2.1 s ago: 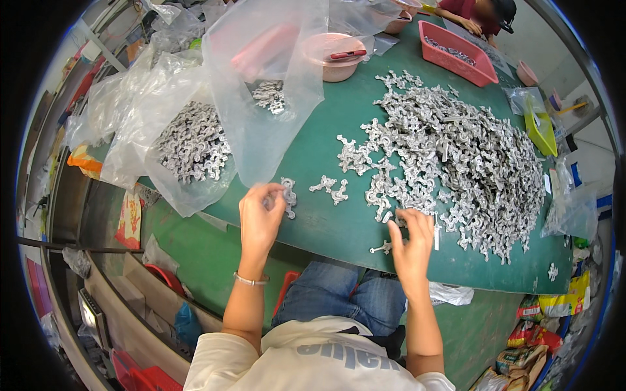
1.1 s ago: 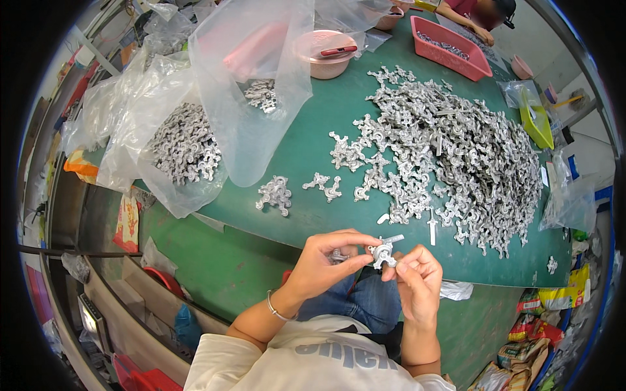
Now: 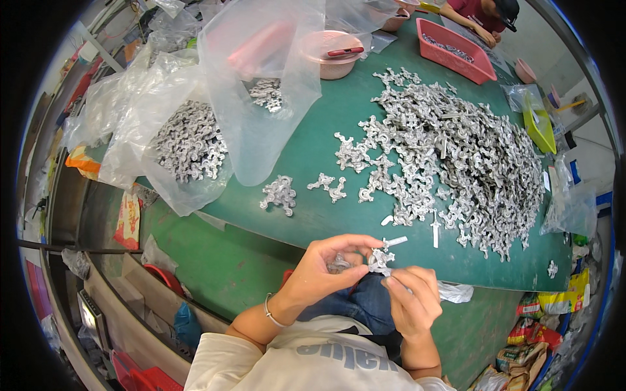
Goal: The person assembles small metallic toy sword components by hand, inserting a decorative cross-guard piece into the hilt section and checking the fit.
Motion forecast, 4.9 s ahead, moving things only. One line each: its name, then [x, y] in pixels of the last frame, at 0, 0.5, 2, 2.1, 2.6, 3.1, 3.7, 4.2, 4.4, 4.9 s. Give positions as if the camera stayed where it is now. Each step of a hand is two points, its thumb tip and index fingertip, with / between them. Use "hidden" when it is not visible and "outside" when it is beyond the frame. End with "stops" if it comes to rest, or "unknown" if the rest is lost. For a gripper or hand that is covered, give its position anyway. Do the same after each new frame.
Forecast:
silver cross-guard piece: [380, 261] [273, 190] hidden hidden hidden hidden hidden hidden hidden hidden
silver cross-guard piece: [336, 192] [336, 190] [378, 271] [377, 271] [275, 188] hidden hidden hidden hidden hidden
silver cross-guard piece: [367, 194] [367, 194] [367, 194] [367, 194] [369, 193] [375, 233] [380, 254] [382, 270] stops
left hand: [367, 268]/[376, 240] [271, 190]/[273, 172] [361, 269]/[360, 274] [360, 268]/[359, 272] [274, 191]/[268, 192] [352, 246]/[357, 222] [363, 266]/[368, 254] [361, 273]/[368, 256] stops
right hand: [386, 283]/[391, 276] [341, 202]/[348, 189] [395, 263]/[388, 266] [393, 261]/[385, 264] [372, 203]/[380, 196] [383, 238]/[383, 231] [390, 266]/[394, 258] [393, 282]/[401, 272] stops

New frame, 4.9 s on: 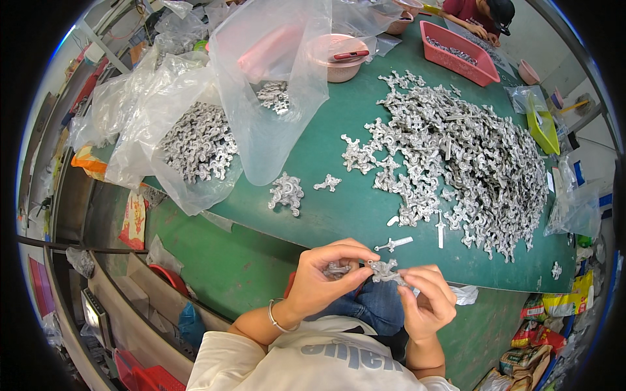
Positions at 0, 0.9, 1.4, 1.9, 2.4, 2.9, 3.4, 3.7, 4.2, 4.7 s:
silver cross-guard piece: [384, 271] [383, 278] [382, 276] [270, 182] hidden hidden hidden hidden hidden hidden
silver cross-guard piece: [330, 182] [330, 182] [330, 182] [326, 182] [368, 221] [381, 259] [387, 266] [390, 270] [392, 279] [350, 220]
left hand: [367, 272]/[376, 256] [370, 284]/[376, 262] [366, 277]/[374, 261] [269, 187]/[268, 176] [278, 192]/[281, 176] [363, 259]/[366, 249] [367, 271]/[371, 254] [369, 279]/[374, 260] [374, 287]/[374, 274] [332, 231]/[330, 231]
right hand: [397, 284]/[405, 275] [389, 295]/[403, 279] [387, 293]/[398, 278] [338, 195]/[341, 176] [383, 217]/[373, 227] [391, 263]/[385, 256] [400, 267]/[395, 259] [402, 270]/[397, 263] [408, 269]/[400, 270] [411, 244]/[404, 250]

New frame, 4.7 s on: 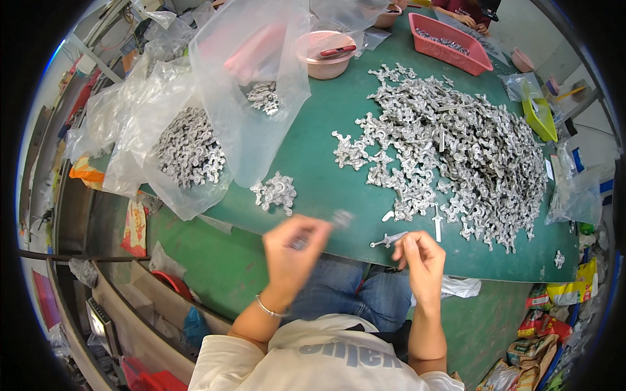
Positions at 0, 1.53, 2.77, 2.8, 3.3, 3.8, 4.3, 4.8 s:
silver cross-guard piece: [341, 218] [314, 183] stops
silver cross-guard piece: hidden [404, 253] [279, 186] [278, 185] hidden hidden hidden hidden
silver cross-guard piece: hidden hidden hidden hidden [415, 214] [397, 229] [393, 256] [390, 265]
left hand: [324, 229]/[322, 230] [384, 265]/[387, 248] [282, 191]/[279, 193] [281, 191]/[277, 192] [346, 226]/[346, 213] [379, 247]/[381, 223] [382, 262]/[390, 243] [383, 267]/[388, 249]
right hand: [407, 239]/[400, 245] [414, 260]/[417, 244] [424, 225]/[428, 212] [419, 224]/[423, 212] [420, 225]/[421, 221] [417, 241]/[415, 237] [417, 261]/[414, 257] [406, 279]/[407, 270]

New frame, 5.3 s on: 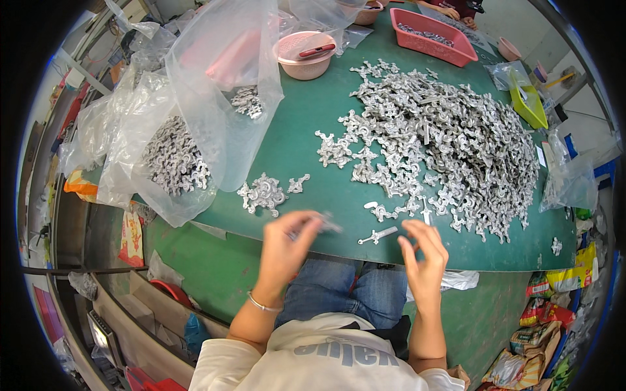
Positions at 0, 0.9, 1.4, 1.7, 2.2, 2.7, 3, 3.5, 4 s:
silver cross-guard piece: [382, 212] [383, 253] [384, 261] [383, 267] [379, 271] [381, 269] [381, 271] [380, 270] [243, 187]
left hand: [317, 223]/[319, 218] [373, 268]/[380, 246] [374, 274]/[379, 254] [367, 265]/[377, 259] [366, 259]/[378, 257] [366, 267]/[375, 259] [366, 269]/[376, 261] [368, 269]/[375, 261] [252, 178]/[250, 179]
right hand: [399, 245]/[400, 231] [403, 243]/[396, 254] [402, 257]/[400, 265] [401, 261]/[401, 268] [392, 272]/[399, 268] [382, 283]/[401, 270] [383, 283]/[399, 271] [382, 281]/[397, 271] [399, 221]/[400, 210]

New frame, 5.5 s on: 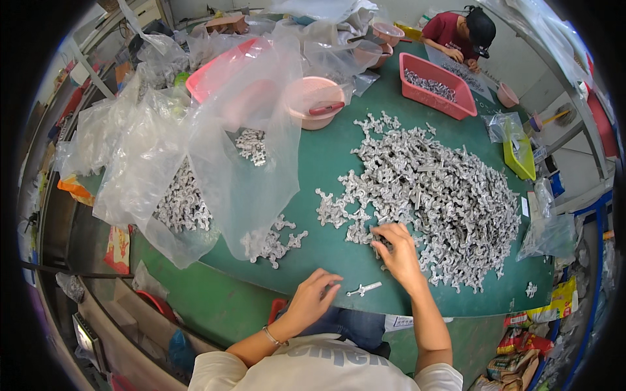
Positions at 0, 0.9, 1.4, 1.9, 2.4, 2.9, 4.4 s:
silver cross-guard piece: hidden hidden hidden hidden [364, 254] [367, 294] [378, 316]
left hand: [338, 288]/[341, 280] [343, 283]/[346, 275] [349, 291]/[354, 282] [353, 298]/[357, 290] [351, 300]/[354, 291] [357, 302]/[363, 289] [358, 316]/[361, 316]
right hand: [373, 245]/[375, 230] [421, 143]/[423, 132] [364, 255]/[365, 241] [363, 263]/[369, 248] [361, 266]/[367, 256] [378, 292]/[365, 292] [395, 309]/[385, 318]

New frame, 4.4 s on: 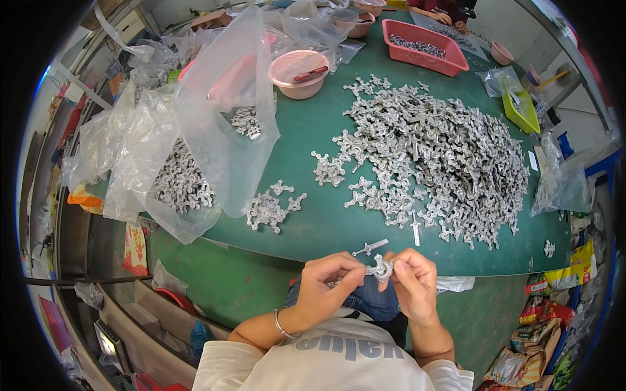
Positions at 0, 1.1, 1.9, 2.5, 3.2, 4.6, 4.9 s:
silver cross-guard piece: [380, 269] [283, 181] hidden hidden hidden hidden hidden
silver cross-guard piece: hidden [379, 198] [370, 240] [367, 254] hidden hidden hidden
silver cross-guard piece: hidden [364, 221] [364, 221] [364, 221] [367, 225] [372, 262] [373, 264]
left hand: [359, 269]/[363, 271] [301, 188]/[301, 184] [359, 252]/[359, 230] [351, 254]/[354, 243] [306, 221]/[303, 205] [364, 271]/[372, 247] [363, 267]/[374, 251]
right hand: [399, 259]/[389, 271] [387, 201]/[384, 197] [381, 246]/[383, 225] [384, 253]/[381, 244] [375, 235]/[380, 227] [382, 275]/[389, 264] [379, 280]/[386, 272]

